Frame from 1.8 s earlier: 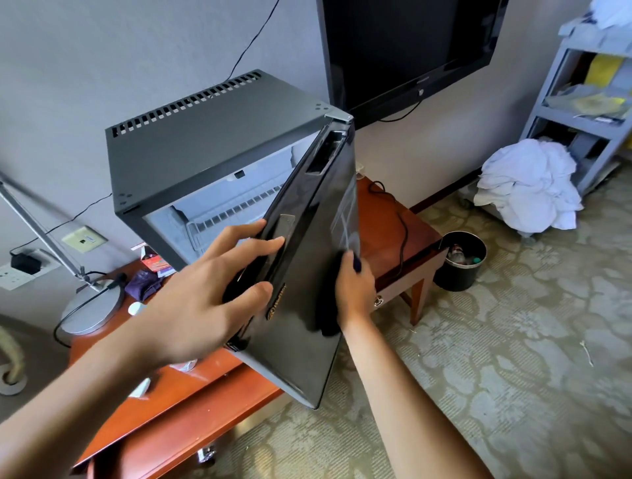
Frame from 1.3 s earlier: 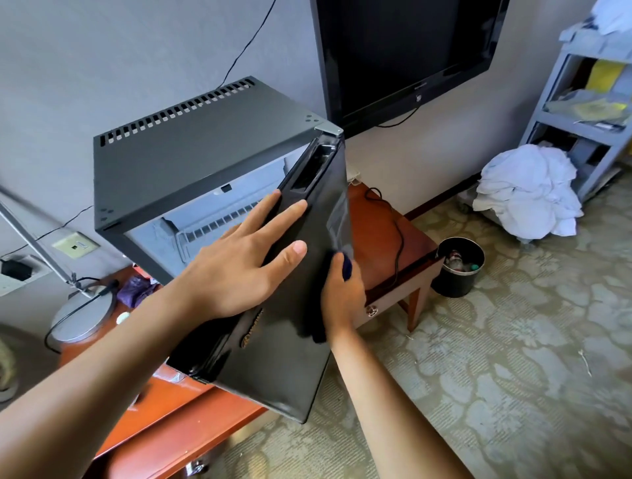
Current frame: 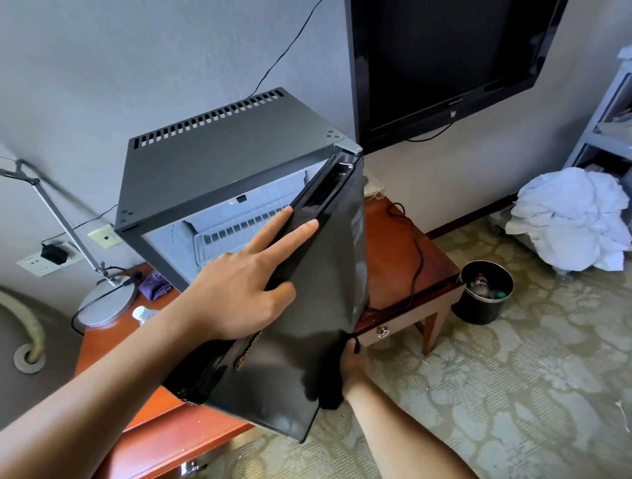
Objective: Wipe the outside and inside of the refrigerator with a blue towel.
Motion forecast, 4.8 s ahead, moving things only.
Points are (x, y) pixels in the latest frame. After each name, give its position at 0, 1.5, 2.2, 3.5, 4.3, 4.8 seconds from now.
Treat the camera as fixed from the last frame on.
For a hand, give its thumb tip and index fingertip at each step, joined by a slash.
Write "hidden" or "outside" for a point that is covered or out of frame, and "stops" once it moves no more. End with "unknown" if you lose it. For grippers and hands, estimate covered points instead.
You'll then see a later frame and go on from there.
blue towel: (334, 375) (339, 365) (324, 371) (360, 401) (458, 243) (308, 147)
black mini refrigerator door: (291, 306) (298, 306) (282, 303) (250, 286) (293, 240) (280, 237)
left hand: (284, 284)/(319, 220) (293, 290)/(322, 220) (282, 279)/(308, 218) (231, 246)/(265, 202) (291, 190)/(259, 199) (279, 197)/(250, 200)
right hand: (352, 338)/(351, 341) (343, 328)/(355, 335) (330, 356)/(340, 345) (350, 407)/(363, 380) (450, 216)/(430, 212) (318, 144)/(309, 142)

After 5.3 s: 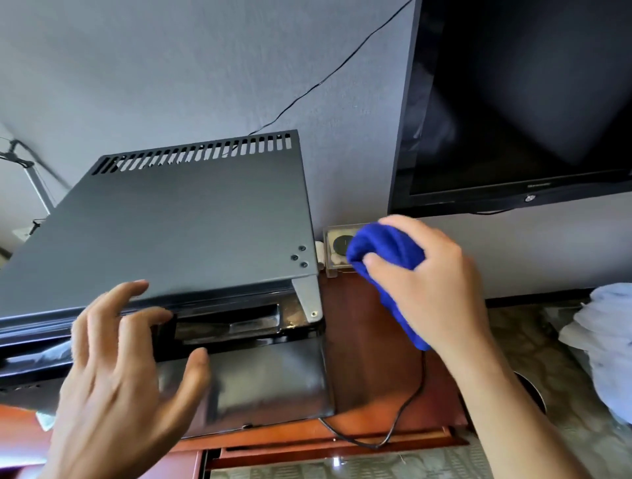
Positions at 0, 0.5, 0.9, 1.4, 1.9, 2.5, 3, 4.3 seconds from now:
blue towel: (390, 262) (380, 344) (347, 307) (324, 203) (318, 152) (346, 299) (333, 404) (334, 375)
black mini refrigerator door: (178, 370) (189, 359) stops
left hand: (198, 349)/(166, 316) (326, 247)/(311, 205) (300, 239)/(310, 212) (301, 237)/(315, 209) (309, 237)/(315, 204) (337, 232)/(322, 195) (331, 236)/(321, 196) (330, 248)/(328, 197)
right hand: (371, 258)/(377, 227) (373, 313)/(377, 295) (338, 307)/(342, 275) (320, 196)/(321, 195) (321, 119)/(323, 129) (338, 285)/(332, 275) (335, 372)/(336, 375) (336, 342)/(333, 348)

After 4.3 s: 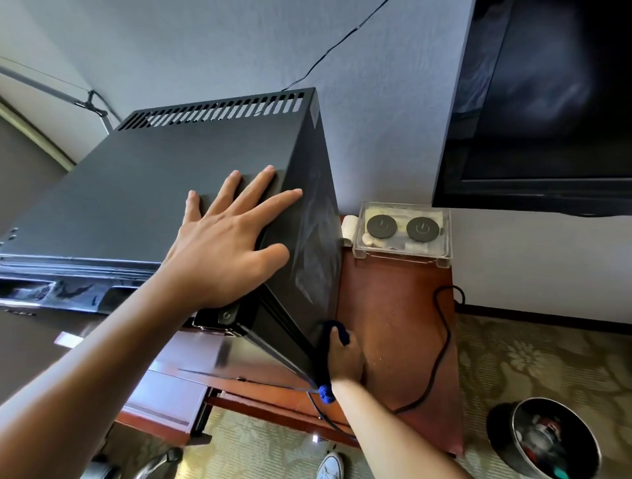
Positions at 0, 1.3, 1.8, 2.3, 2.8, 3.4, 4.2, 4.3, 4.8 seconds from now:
blue towel: (326, 360) (335, 326) (322, 176) (370, 157) (321, 243) (332, 330) (316, 244) (323, 266) (337, 260)
left hand: (278, 244)/(301, 181) (274, 229)/(280, 163) (276, 223)/(284, 157) (278, 231)/(288, 161) (298, 206)/(308, 194) (294, 204)/(305, 193) (301, 187)/(300, 134) (302, 186)/(301, 133) (304, 179)/(298, 114)
right hand: (335, 329)/(334, 333) (331, 339)/(346, 285) (313, 176)/(322, 172) (378, 138)/(380, 141) (304, 235)/(317, 237) (340, 308)/(343, 317) (301, 233)/(303, 227) (311, 259)/(315, 248) (344, 241)/(343, 246)

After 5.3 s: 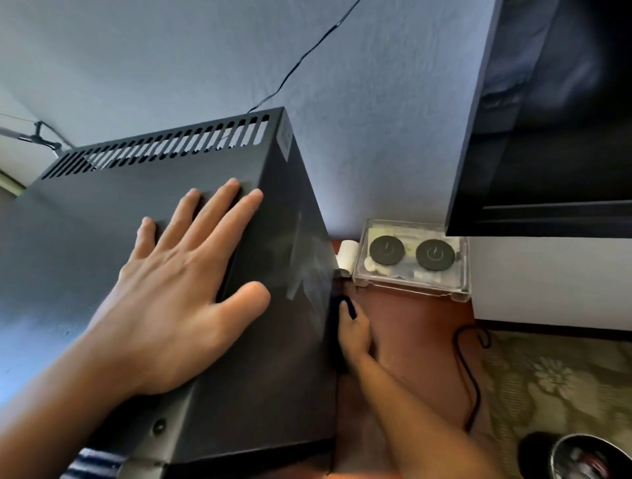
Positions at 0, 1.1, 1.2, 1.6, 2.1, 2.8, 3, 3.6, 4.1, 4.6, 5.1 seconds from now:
blue towel: (337, 326) (308, 276) (326, 322) (296, 371) (308, 196) (314, 300) (317, 300) (332, 370) (335, 276) (298, 322) (335, 264)
left hand: (261, 284)/(262, 172) (240, 258)/(257, 180) (243, 261)/(257, 180) (229, 254)/(253, 177) (228, 252)/(252, 175) (234, 261)/(258, 180) (245, 271)/(270, 187) (276, 261)/(308, 256) (269, 251)/(304, 252) (274, 249)/(306, 249) (270, 246)/(308, 243)
right hand: (341, 304)/(343, 300) (302, 264)/(306, 272) (319, 310)/(322, 321) (273, 371)/(288, 346) (315, 155)/(318, 167) (307, 293)/(310, 298) (316, 291)/(318, 292) (324, 369)/(341, 336) (336, 263)/(340, 257) (277, 350)/(293, 312) (334, 258)/(340, 253)

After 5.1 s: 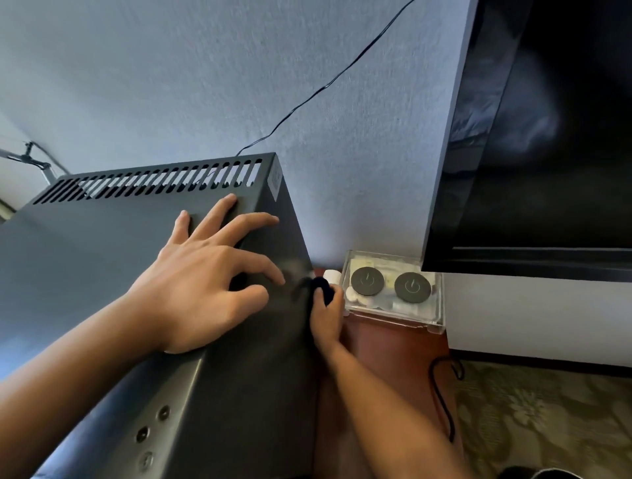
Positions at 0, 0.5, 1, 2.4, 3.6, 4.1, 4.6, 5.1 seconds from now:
blue towel: (318, 294) (277, 339) outside outside hidden hidden outside outside
left hand: (258, 287)/(293, 281) (269, 263)/(292, 225) (222, 290)/(255, 246) outside unknown
right hand: (317, 288)/(323, 283) (256, 357)/(274, 334) outside unknown

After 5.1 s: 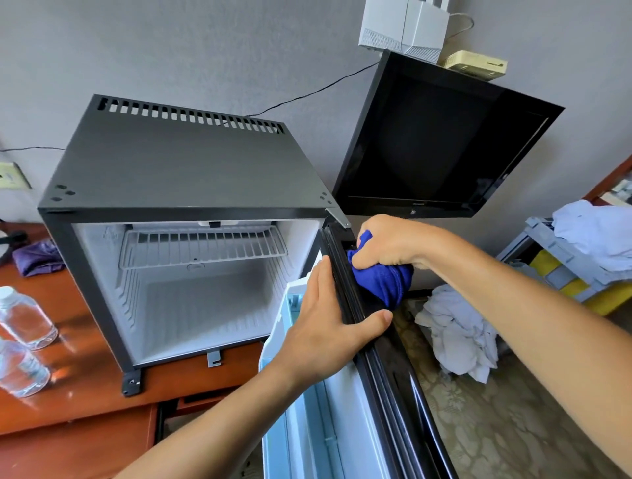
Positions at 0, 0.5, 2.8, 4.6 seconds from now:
blue towel: (383, 278) (343, 236) (302, 364) (275, 369)
black mini refrigerator door: (346, 375) (338, 372) (369, 446) (338, 428)
left hand: (393, 316)/(357, 255) (388, 310)/(328, 250) (301, 321)/(310, 341) (276, 357)/(280, 338)
right hand: (356, 266)/(363, 258) (321, 212)/(327, 209) (377, 339)/(391, 315) (348, 334)/(362, 332)

